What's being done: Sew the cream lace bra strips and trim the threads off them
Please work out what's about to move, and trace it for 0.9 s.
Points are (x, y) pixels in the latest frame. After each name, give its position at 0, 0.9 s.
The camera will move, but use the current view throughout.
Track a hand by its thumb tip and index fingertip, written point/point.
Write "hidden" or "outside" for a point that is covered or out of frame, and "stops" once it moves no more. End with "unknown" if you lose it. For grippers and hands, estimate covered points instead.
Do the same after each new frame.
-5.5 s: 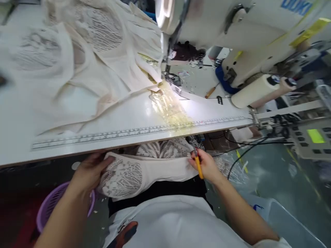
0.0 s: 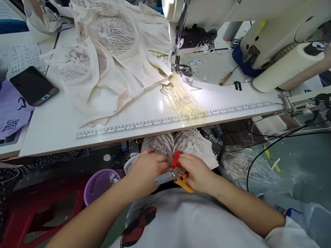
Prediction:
cream lace bra piece: (136, 164) (154, 181)
scissors with orange and red handles: (176, 175) (189, 177)
left hand: (165, 170)/(166, 175) (137, 174)/(136, 177)

